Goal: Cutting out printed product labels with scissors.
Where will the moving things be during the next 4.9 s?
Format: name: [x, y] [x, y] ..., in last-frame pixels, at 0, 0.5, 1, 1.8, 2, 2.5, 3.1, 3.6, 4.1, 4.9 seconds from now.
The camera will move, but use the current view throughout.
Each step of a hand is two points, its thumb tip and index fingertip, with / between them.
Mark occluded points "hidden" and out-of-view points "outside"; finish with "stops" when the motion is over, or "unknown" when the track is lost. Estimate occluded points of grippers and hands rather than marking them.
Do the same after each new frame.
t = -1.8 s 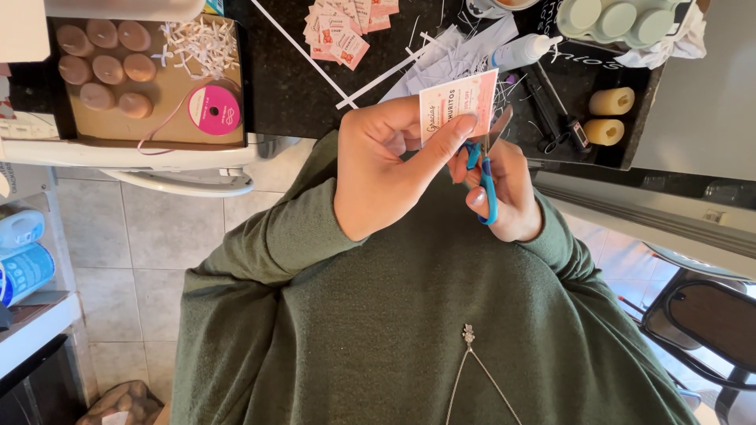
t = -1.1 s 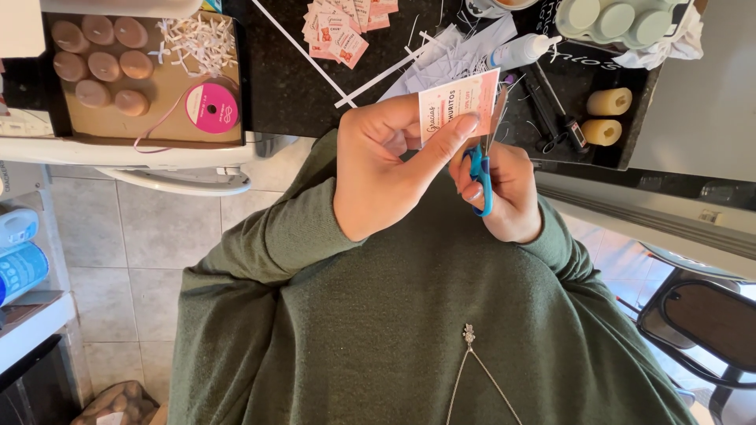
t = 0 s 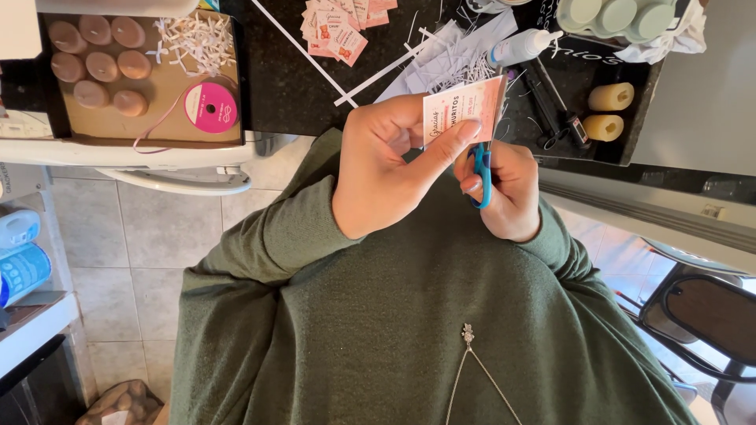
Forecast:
blue-handled scissors: [486, 144] [511, 123] [546, 113] [479, 157] [479, 157] [480, 154] [482, 151] [482, 147] [570, 96] [476, 156]
pink printed thank-you label: [462, 113] [468, 93] [473, 119] [450, 113] [450, 113] [449, 117] [455, 123] [457, 123] [475, 132] [442, 115]
left hand: [474, 128]/[462, 146] [479, 111]/[478, 104] [482, 136]/[469, 144] [464, 129]/[470, 127] [466, 128]/[468, 132] [460, 129]/[462, 124] [465, 133]/[470, 129] [465, 136]/[469, 125] [480, 153]/[476, 148] [462, 118]/[450, 134]
right hand: [469, 184]/[473, 187] [504, 158]/[484, 185] [498, 139]/[502, 147] [468, 195]/[458, 181] [472, 197]/[460, 181] [464, 194]/[466, 195] [466, 189]/[467, 195] [466, 189]/[468, 193] [522, 131]/[507, 112] [468, 195]/[457, 181]

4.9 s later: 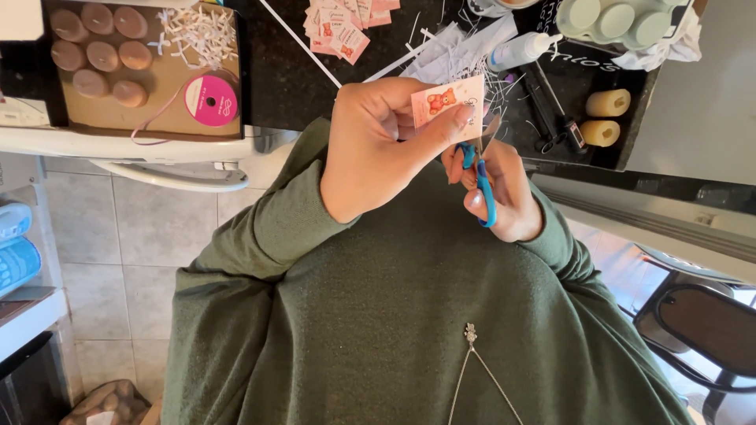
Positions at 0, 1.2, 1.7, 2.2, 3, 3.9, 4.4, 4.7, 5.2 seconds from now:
blue-handled scissors: [480, 153] [479, 146] [480, 141] [485, 133] [515, 114] [527, 108] [553, 124] [568, 125] [500, 186]
pink printed thank-you label: hidden hidden hidden hidden [459, 122] [487, 121] [476, 123] [469, 138] [481, 146]
left hand: [468, 114]/[456, 130] [465, 113]/[462, 117] [467, 111]/[470, 111] [478, 107]/[485, 105] [372, 42]/[366, 15] [461, 133]/[446, 106] [465, 138]/[442, 147] [487, 161]/[439, 157] [508, 160]/[499, 182]
right hand: [472, 192]/[460, 179] [467, 186]/[473, 193] [464, 183]/[468, 190] [470, 171]/[470, 186] [494, 135]/[503, 149] [489, 124]/[510, 125] [492, 134]/[532, 128] [490, 122]/[529, 133] [490, 242]/[466, 197]

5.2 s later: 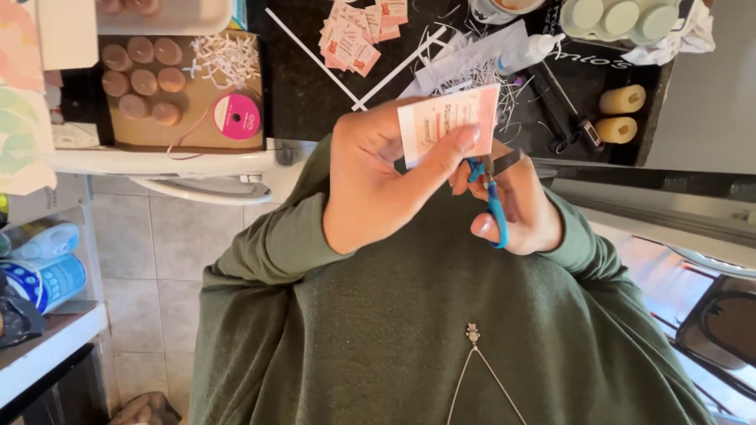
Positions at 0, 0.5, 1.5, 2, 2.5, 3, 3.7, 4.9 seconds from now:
blue-handled scissors: [489, 175] [488, 176] [488, 169] [488, 167] [492, 165] [492, 161] [555, 121] [455, 155]
pink printed thank-you label: [449, 126] [447, 132] [444, 127] [443, 129] [451, 139] [452, 136] [467, 122] [407, 101]
left hand: [473, 137]/[470, 160] [468, 138]/[475, 145] [467, 135]/[463, 148] [464, 135]/[468, 144] [472, 147]/[476, 146] [472, 141]/[477, 148] [476, 139]/[475, 139] [420, 112]/[428, 103]
right hand: [479, 226]/[461, 188] [474, 219]/[465, 193] [471, 210]/[474, 203] [468, 207]/[478, 203] [474, 206]/[475, 202] [470, 197]/[475, 196] [493, 137]/[496, 149] [443, 188]/[443, 183]

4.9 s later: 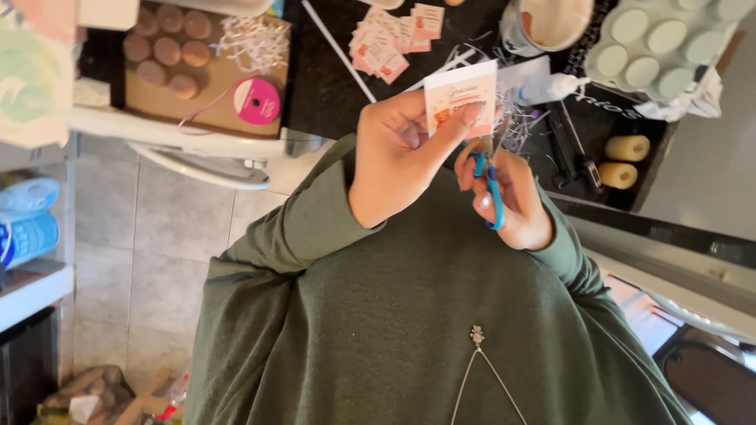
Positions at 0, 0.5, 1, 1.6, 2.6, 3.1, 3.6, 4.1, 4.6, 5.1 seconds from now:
blue-handled scissors: [489, 163] [500, 160] [500, 160] [500, 155] [504, 153] [503, 147] [505, 158] [512, 167] [507, 164] [506, 164]
pink printed thank-you label: [461, 102] [477, 106] [478, 106] [477, 108] [483, 115] [482, 113] [477, 78] [477, 95] [482, 114] [481, 119]
left hand: [474, 114]/[478, 107] [490, 118]/[496, 112] [492, 116]/[498, 115] [490, 119]/[479, 137] [497, 128]/[488, 139] [495, 126]/[491, 138] [480, 93]/[466, 123] [486, 116]/[482, 110] [493, 123]/[499, 95] [492, 125]/[497, 110]
right hand: [477, 192]/[470, 189] [486, 190]/[480, 186] [485, 189]/[481, 186] [487, 192]/[488, 198] [487, 188]/[490, 197] [485, 183]/[485, 193] [489, 188]/[492, 201] [502, 197]/[501, 205] [497, 196]/[489, 191] [496, 197]/[488, 190]

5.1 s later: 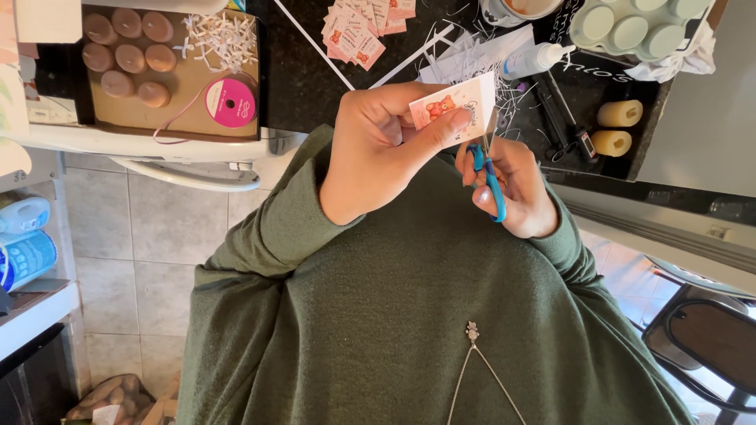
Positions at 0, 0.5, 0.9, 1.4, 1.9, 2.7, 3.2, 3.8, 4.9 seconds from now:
blue-handled scissors: [487, 155] [487, 153] [487, 148] [486, 144] [489, 145] [492, 140] [504, 127] [520, 115] [485, 150]
pink printed thank-you label: [454, 112] [453, 112] [453, 110] [452, 111] [455, 120] [460, 120] [475, 101] [475, 115] [458, 106]
left hand: [464, 118]/[469, 101] [466, 119]/[469, 99] [467, 118]/[470, 104] [466, 118]/[471, 103] [470, 123]/[473, 118] [475, 123]/[479, 119] [490, 112]/[489, 105] [491, 119]/[480, 127] [470, 100]/[470, 109]
right hand: [477, 190]/[471, 182] [474, 190]/[477, 189] [474, 186]/[482, 190] [474, 186]/[483, 188] [474, 186]/[483, 187] [474, 179]/[486, 187] [499, 160]/[498, 187] [483, 147]/[477, 132] [476, 186]/[465, 177]

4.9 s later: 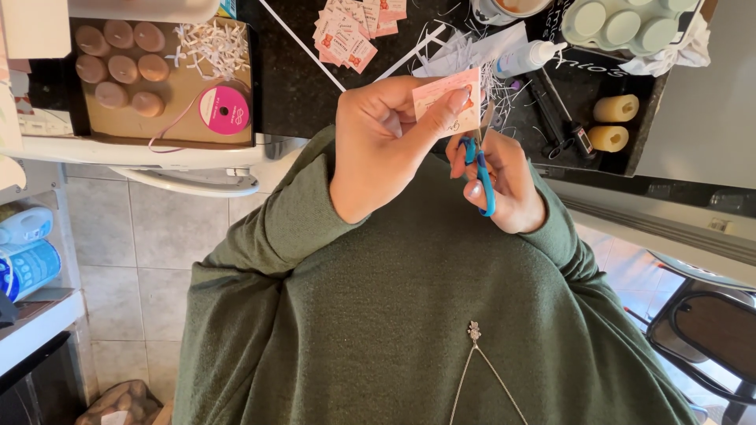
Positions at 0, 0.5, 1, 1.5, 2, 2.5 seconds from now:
blue-handled scissors: [478, 146] [478, 144] [477, 138] [480, 137] [481, 127] [479, 106]
pink printed thank-you label: [448, 103] [446, 103] [444, 103] [450, 110] [451, 106] [397, 131]
left hand: [460, 96]/[461, 105] [459, 100]/[461, 102] [457, 99]/[460, 100] [464, 106]/[470, 92] [463, 102]/[467, 94] [407, 127]/[396, 131]
right hand: [469, 183]/[460, 174] [464, 182]/[463, 180] [462, 177]/[469, 181] [470, 177]/[473, 184] [466, 165]/[469, 177] [467, 127]/[492, 134]

